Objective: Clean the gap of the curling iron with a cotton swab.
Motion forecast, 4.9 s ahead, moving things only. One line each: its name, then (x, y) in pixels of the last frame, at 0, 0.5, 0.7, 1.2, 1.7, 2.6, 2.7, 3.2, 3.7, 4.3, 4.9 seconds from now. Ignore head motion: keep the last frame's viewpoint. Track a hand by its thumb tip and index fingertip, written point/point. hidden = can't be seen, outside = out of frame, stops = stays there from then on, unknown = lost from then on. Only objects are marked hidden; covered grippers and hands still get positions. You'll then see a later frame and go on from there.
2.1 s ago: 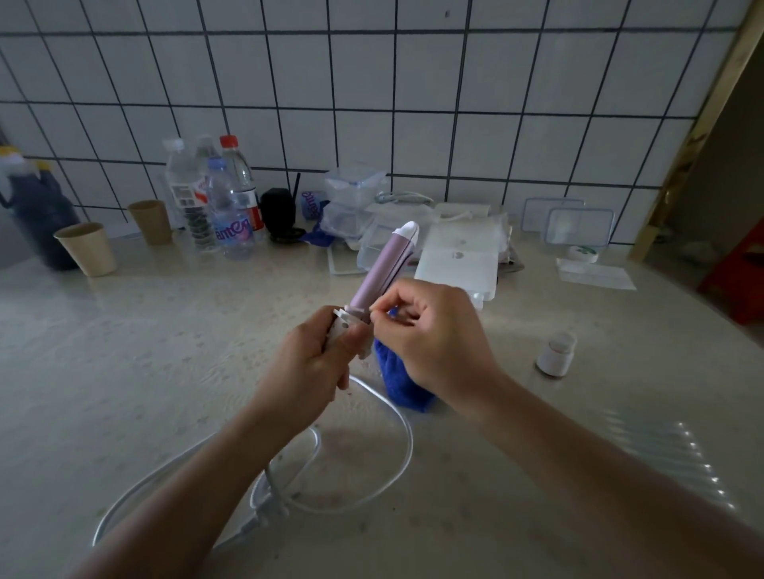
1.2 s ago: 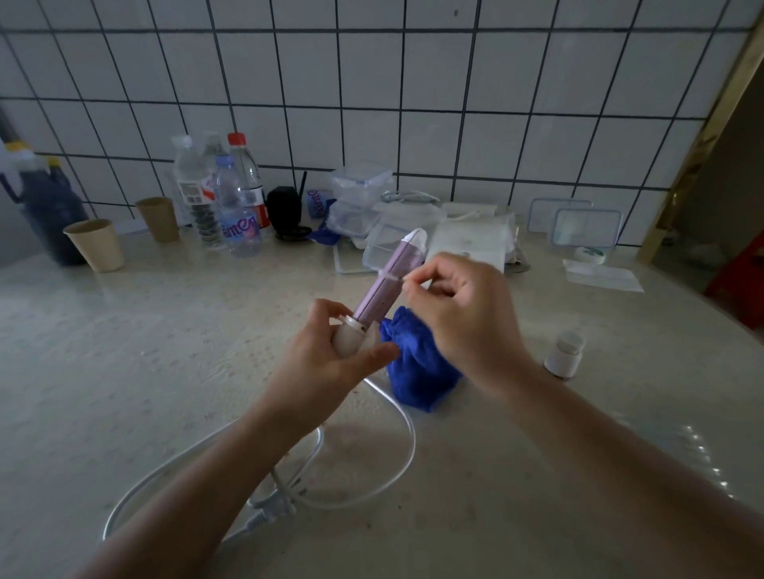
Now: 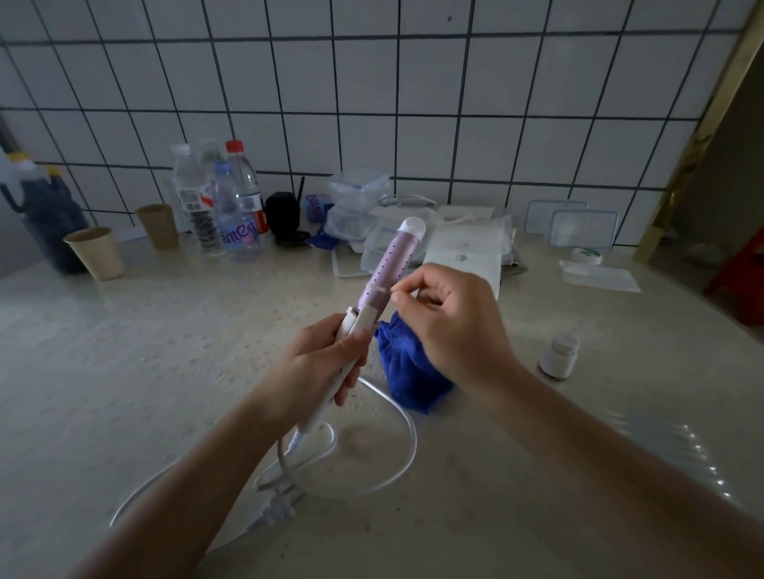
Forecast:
cotton swab: (392, 291) (433, 254) (419, 274) (421, 269) (425, 270) (430, 263) (421, 273) (405, 291) (394, 297) (391, 308) (451, 246)
left hand: (366, 329)/(360, 352) (354, 323)/(386, 336) (355, 325)/(386, 339) (352, 323)/(373, 344) (349, 321)/(376, 337) (358, 325)/(369, 350) (359, 326)/(370, 350) (355, 324)/(365, 344) (352, 320)/(362, 339) (353, 323)/(366, 340) (343, 315)/(366, 335)
right hand: (397, 294)/(395, 304) (438, 252)/(435, 263) (417, 282)/(419, 295) (421, 281)/(426, 292) (425, 277)/(430, 290) (432, 265)/(431, 274) (420, 274)/(419, 281) (406, 295)/(405, 299) (395, 305)/(395, 308) (392, 311)/(394, 313) (454, 247)/(451, 252)

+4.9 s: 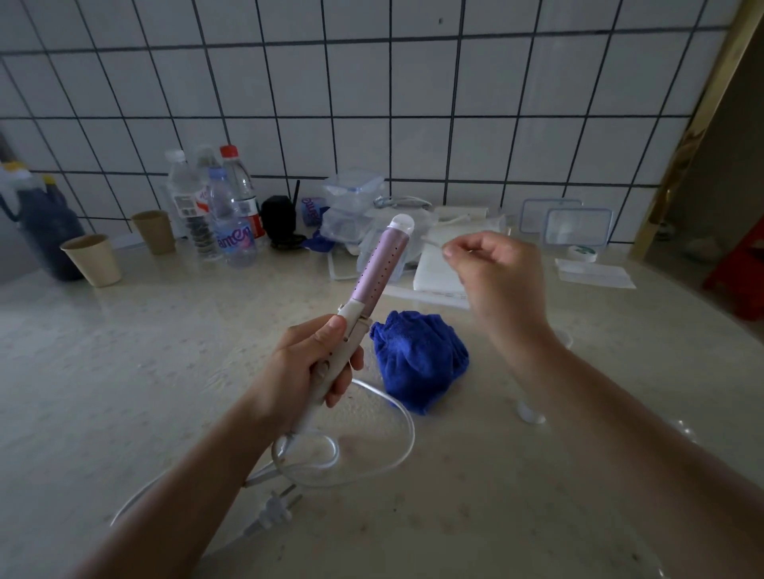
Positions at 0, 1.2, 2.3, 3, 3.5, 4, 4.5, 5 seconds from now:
pink and white curling iron with power cord: (355, 314) (291, 288) (335, 300) (362, 317) stops
cotton swab: (443, 247) (401, 277) (402, 259) (422, 264) (417, 270) (407, 280) (396, 293) (405, 284)
left hand: (337, 317)/(361, 337) (281, 286)/(325, 315) (311, 296)/(364, 319) (342, 320)/(369, 344) (344, 321)/(369, 349) (347, 322)/(364, 344) (341, 318)/(365, 341) (352, 325)/(363, 343)
right hand: (446, 247)/(443, 253) (402, 278)/(397, 282) (414, 266)/(408, 267) (425, 263)/(423, 272) (415, 273)/(414, 283) (411, 285)/(405, 289) (397, 297)/(394, 302) (403, 286)/(404, 296)

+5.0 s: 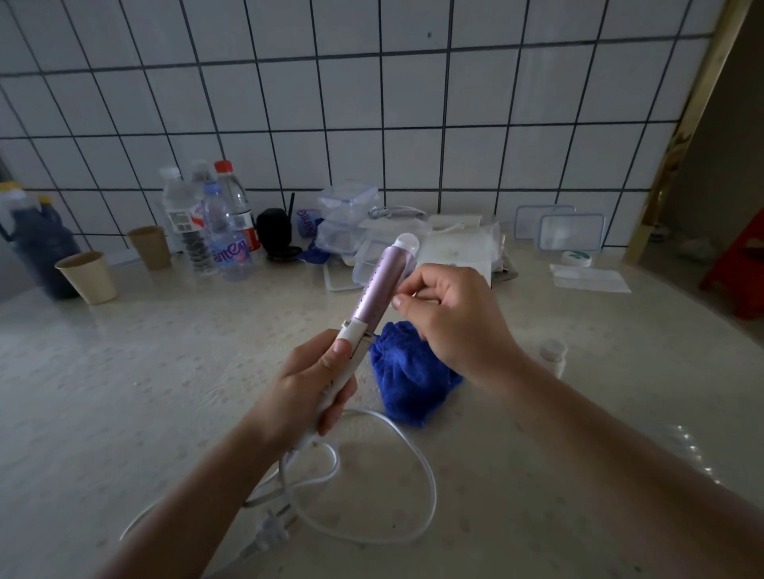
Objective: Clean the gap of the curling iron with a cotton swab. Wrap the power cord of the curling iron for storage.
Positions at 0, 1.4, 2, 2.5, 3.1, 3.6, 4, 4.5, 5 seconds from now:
pink and white curling iron with power cord: (357, 332) (355, 330) (355, 332) (357, 332) (361, 339) (330, 325) (330, 403) (335, 429) (352, 306)
cotton swab: (399, 296) (405, 284) (403, 285) (407, 280) (417, 279) (419, 296) (436, 496) (416, 570) hidden
left hand: (346, 339)/(359, 356) (333, 328)/(369, 353) (337, 331)/(362, 355) (338, 333)/(361, 357) (337, 335)/(379, 364) (309, 317)/(348, 347) (318, 437)/(326, 406) (311, 468)/(335, 414) (327, 373)/(338, 313)
right hand: (397, 298)/(398, 308) (411, 282)/(405, 289) (407, 290)/(399, 293) (412, 281)/(406, 284) (419, 277)/(412, 282) (427, 282)/(420, 289) (444, 468)/(441, 470) (432, 464)/(434, 478) (247, 475)/(263, 429)

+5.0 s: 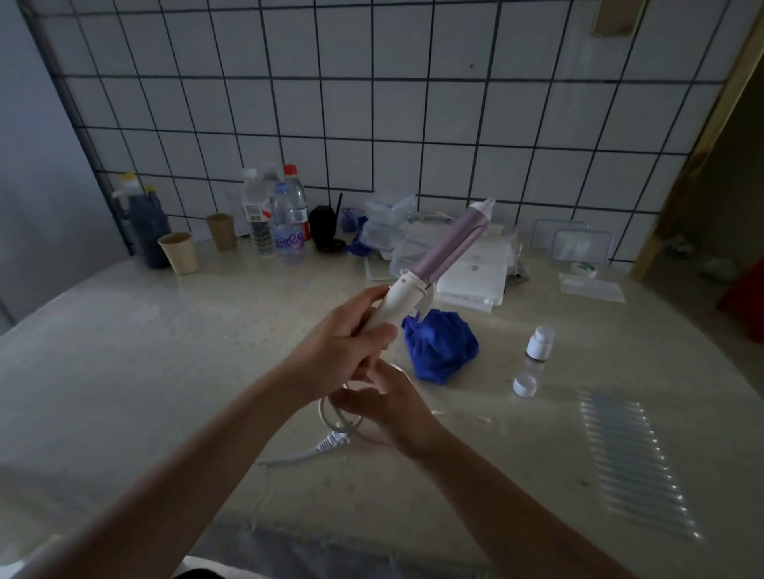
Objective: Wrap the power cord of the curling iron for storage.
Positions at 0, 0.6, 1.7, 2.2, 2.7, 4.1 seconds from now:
pink and white curling iron with power cord: (407, 290) (384, 280) (314, 358) (347, 305) (353, 350) (315, 317)
left hand: (391, 330)/(398, 294) (370, 324)/(378, 282) (289, 376)/(309, 360) (325, 328)/(336, 323) (330, 360)/(343, 354) (291, 328)/(312, 330)
right hand: (334, 390)/(340, 367) (344, 416)/(341, 423) (407, 300)/(409, 301) (346, 366)/(361, 399) (377, 340)/(381, 340) (358, 359)/(361, 373)

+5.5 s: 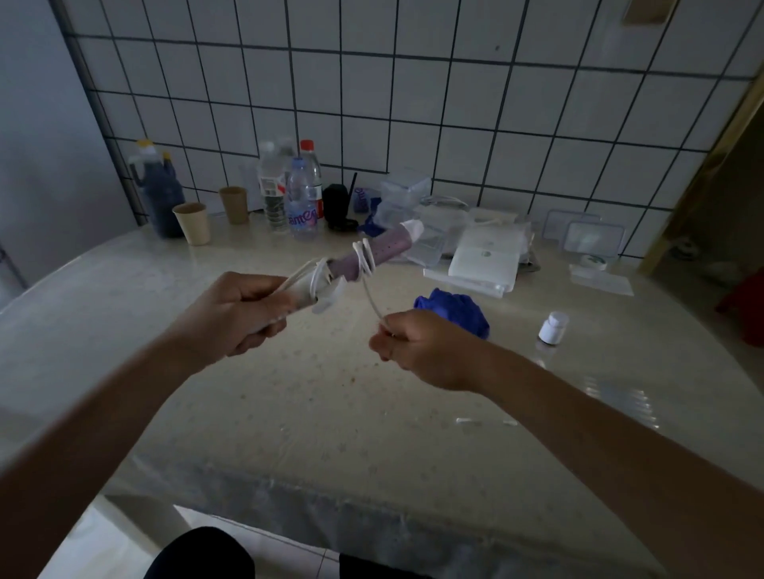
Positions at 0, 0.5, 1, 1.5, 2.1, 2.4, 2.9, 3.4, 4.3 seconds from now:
pink and white curling iron with power cord: (315, 279) (339, 312) (351, 387) (382, 315) (435, 376) (430, 381) (431, 387) (414, 365) (361, 267)
left hand: (291, 294)/(309, 304) (305, 321)/(309, 342) (322, 378)/(328, 392) (363, 337)/(372, 357) (345, 391)/(326, 352) (348, 399)/(326, 361) (346, 409)/(323, 370) (341, 401)/(320, 365) (128, 278)/(121, 278)
right hand: (371, 336)/(385, 361) (403, 326)/(406, 338) (385, 362)/(381, 359) (396, 324)/(377, 322) (412, 380)/(422, 350) (409, 381)/(417, 351) (413, 390)/(431, 355) (396, 374)/(407, 345) (338, 294)/(335, 249)

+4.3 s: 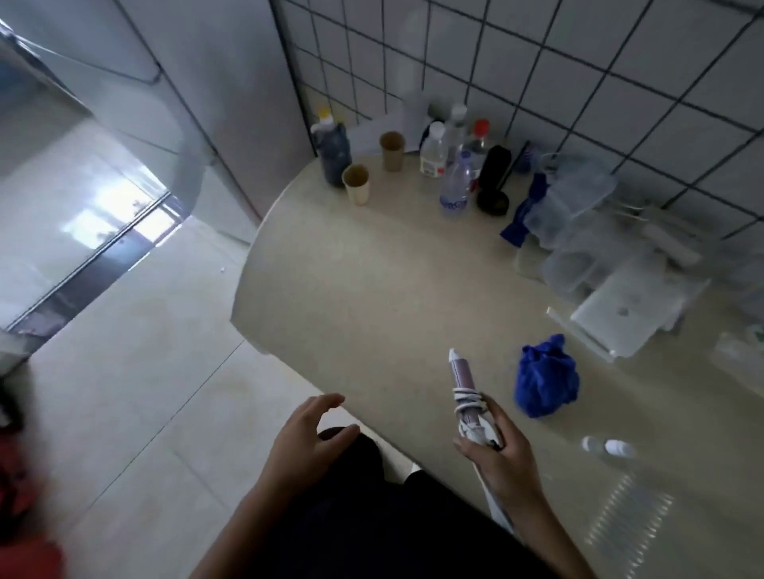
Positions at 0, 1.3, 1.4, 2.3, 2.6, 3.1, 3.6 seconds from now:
pink and white curling iron with power cord: (476, 430) outside outside outside outside hidden hidden
left hand: (353, 426)/(343, 397) outside outside outside outside unknown
right hand: (456, 445)/(464, 401) outside outside outside outside unknown

